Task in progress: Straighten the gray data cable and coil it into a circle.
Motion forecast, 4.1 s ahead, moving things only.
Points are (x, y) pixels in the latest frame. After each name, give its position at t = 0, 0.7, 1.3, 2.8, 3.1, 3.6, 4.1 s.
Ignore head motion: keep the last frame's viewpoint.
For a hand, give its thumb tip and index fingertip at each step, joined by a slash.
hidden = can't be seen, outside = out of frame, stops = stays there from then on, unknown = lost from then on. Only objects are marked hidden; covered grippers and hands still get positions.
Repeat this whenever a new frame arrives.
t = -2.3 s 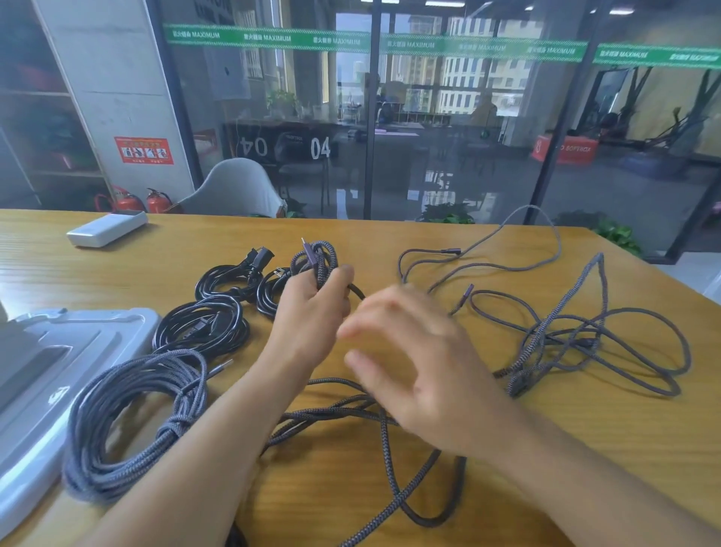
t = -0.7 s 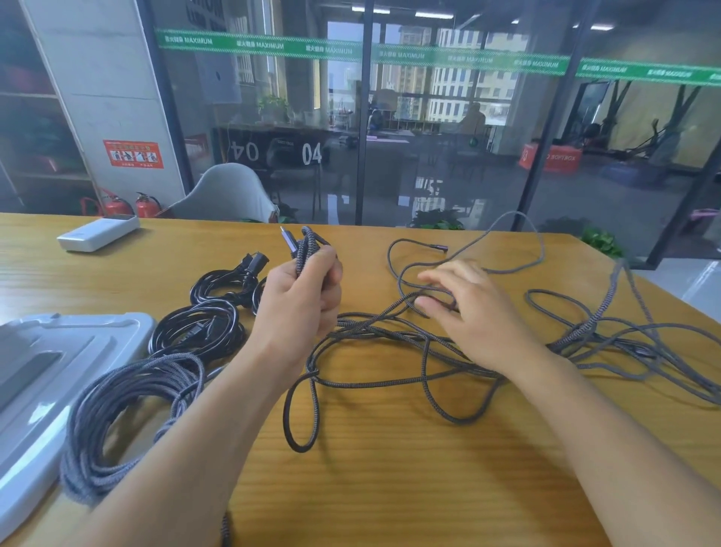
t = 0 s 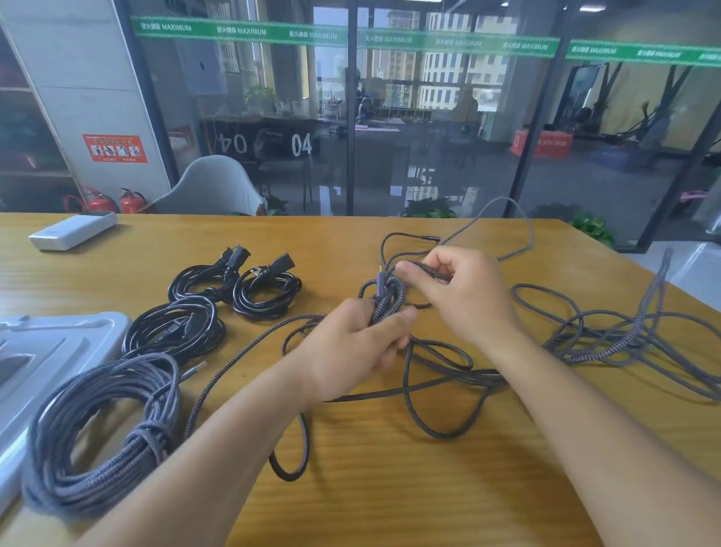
long gray braided data cable: (391, 305) (379, 338) (361, 326) (352, 355) (369, 354) (390, 337) (421, 342)
left hand: (411, 310)/(393, 347) (374, 262)/(354, 309) (321, 257)/(331, 283) (313, 238)/(276, 281) (319, 238)/(278, 279) (383, 278)/(344, 318) (426, 315)/(384, 349)
right hand: (401, 260)/(427, 291) (405, 268)/(381, 246) (383, 350)/(365, 323) (409, 348)/(422, 342) (435, 322)/(440, 339) (425, 290)/(451, 307) (431, 235)/(438, 259)

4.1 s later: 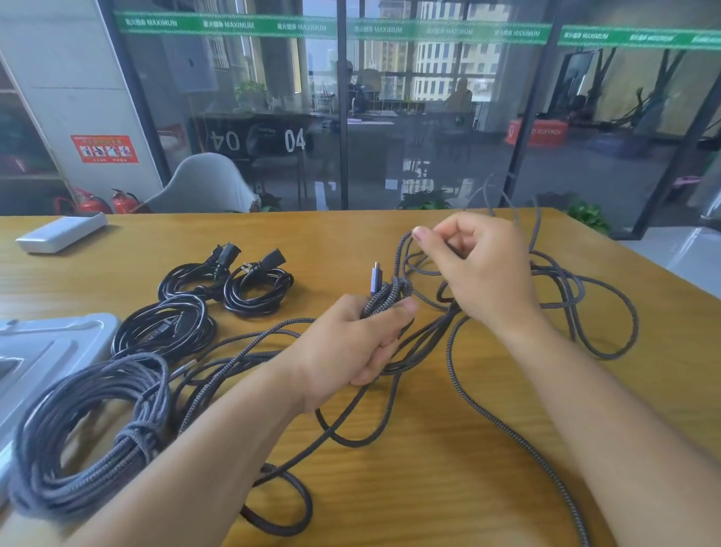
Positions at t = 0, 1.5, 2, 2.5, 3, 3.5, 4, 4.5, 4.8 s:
long gray braided data cable: (411, 333) (372, 330) (368, 318) (363, 306) (335, 304) (309, 296) (336, 309) (358, 320) (404, 310)
left hand: (415, 305)/(373, 341) (316, 253)/(312, 277) (290, 240)/(282, 268) (250, 229)/(238, 256) (309, 243)/(289, 269) (294, 220)/(315, 267) (304, 220)/(307, 270) (323, 233)/(317, 286) (388, 275)/(370, 325)
right hand: (418, 224)/(427, 249) (431, 308)/(431, 304) (471, 288)/(464, 289) (488, 285)/(489, 272) (356, 288)/(339, 293) (326, 312)/(314, 340) (348, 322)/(390, 364) (425, 323)/(476, 338) (413, 261)/(450, 287)

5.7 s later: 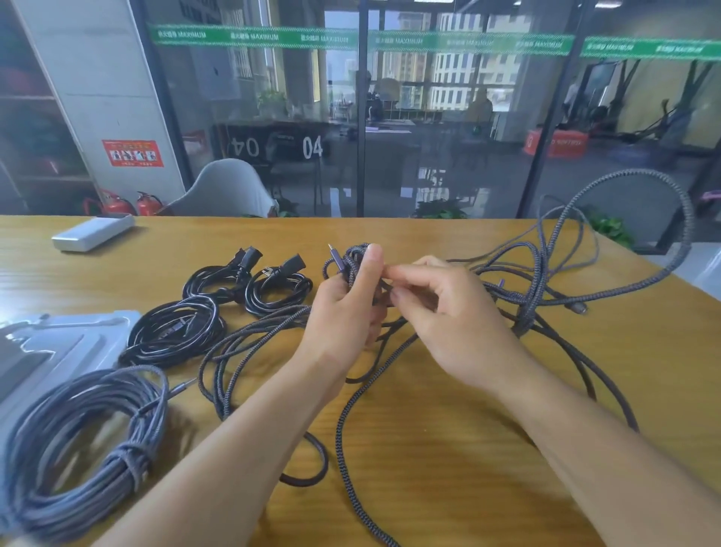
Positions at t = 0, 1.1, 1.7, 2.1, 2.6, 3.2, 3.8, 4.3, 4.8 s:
long gray braided data cable: (383, 310) (379, 308) (372, 302) (362, 296) (346, 300) (375, 298) (392, 298) (391, 296) (392, 292)
left hand: (380, 247)/(371, 300) (331, 240)/(337, 270) (294, 234)/(295, 257) (344, 238)/(340, 289) (321, 234)/(341, 278) (373, 264)/(356, 300) (421, 299)/(397, 323) (357, 281)/(340, 303) (356, 263)/(357, 284)
right hand: (397, 286)/(374, 264) (425, 310)/(446, 310) (429, 322)/(431, 307) (385, 292)/(383, 323) (360, 313)/(360, 350) (432, 332)/(429, 319) (425, 321)/(439, 314) (443, 300)/(448, 302) (439, 285)/(439, 299)

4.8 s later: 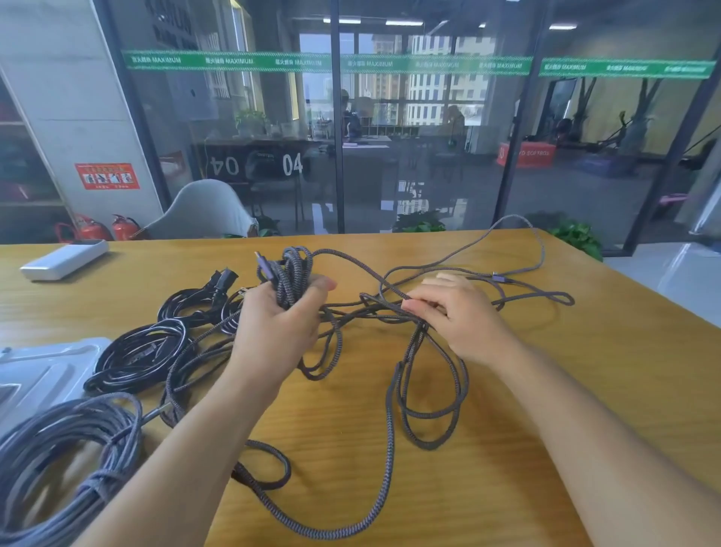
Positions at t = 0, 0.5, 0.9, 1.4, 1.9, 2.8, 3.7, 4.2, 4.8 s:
long gray braided data cable: (360, 308) (355, 319) (353, 328) (363, 332) (353, 331) (345, 335) (346, 324) (343, 303) (331, 295)
left hand: (323, 283)/(325, 302) (360, 306)/(341, 331) (336, 291)/(306, 327) (292, 265)/(296, 293) (307, 267)/(313, 292) (319, 273)/(314, 303) (319, 277)/(316, 316) (372, 295)/(352, 331) (348, 288)/(335, 323)
right hand: (405, 298)/(407, 312) (373, 310)/(374, 319) (378, 337)/(391, 341) (423, 304)/(414, 311) (384, 298)/(386, 316) (372, 336)/(369, 333) (434, 266)/(427, 288) (373, 300)/(383, 313) (357, 315)/(359, 315)

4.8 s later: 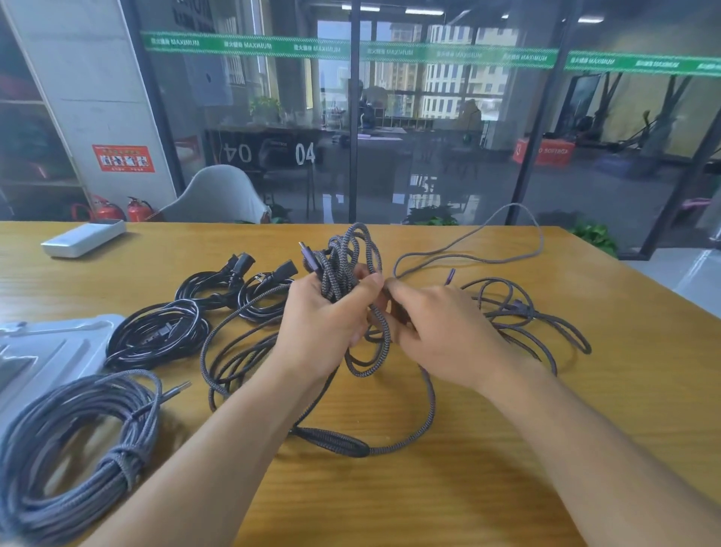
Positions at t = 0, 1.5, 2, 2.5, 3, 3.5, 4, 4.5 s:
long gray braided data cable: (355, 282) (379, 294) (348, 316) (342, 303) (345, 307) (350, 299) (354, 289) (355, 291)
left hand: (373, 276)/(358, 310) (419, 335)/(401, 324) (342, 283)/(326, 288) (330, 273)/(323, 275) (340, 279)/(334, 281) (321, 281)/(312, 291) (334, 292)/(323, 295) (351, 307)/(345, 305)
right hand: (381, 303)/(381, 303) (403, 306)/(405, 286) (386, 365)/(391, 377) (390, 307)/(383, 310) (430, 269)/(417, 248) (466, 251)/(454, 263) (510, 249)/(490, 270) (458, 263)/(448, 277)

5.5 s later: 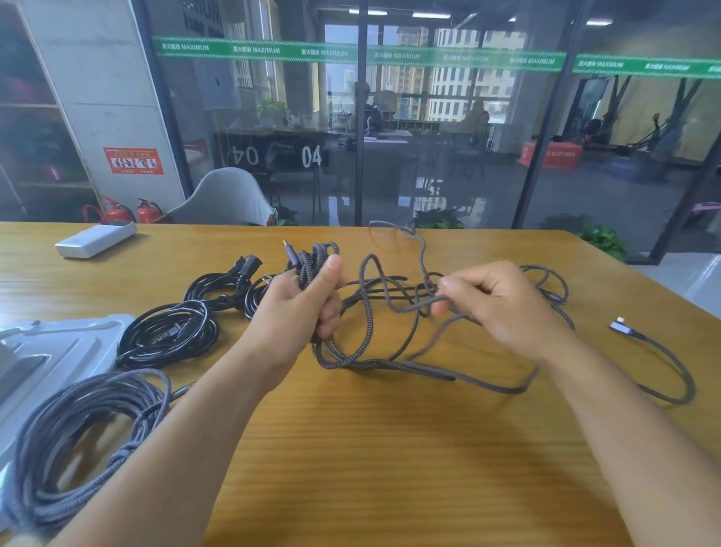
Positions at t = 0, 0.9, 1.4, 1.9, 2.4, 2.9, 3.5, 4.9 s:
long gray braided data cable: (363, 299) (358, 294) (360, 294) (351, 299) (362, 294) (351, 293) (339, 289) (394, 298)
left hand: (337, 257)/(342, 293) (323, 252)/(344, 302) (352, 271)/(327, 315) (313, 246)/(299, 287) (367, 278)/(330, 311) (358, 269)/(355, 322) (349, 258)/(317, 304) (414, 312)/(372, 350)
right hand: (435, 279)/(431, 312) (430, 285)/(479, 320) (352, 307)/(389, 322) (446, 274)/(436, 299) (410, 269)/(388, 279) (379, 290)/(375, 312) (360, 315)/(347, 307) (445, 253)/(373, 262)

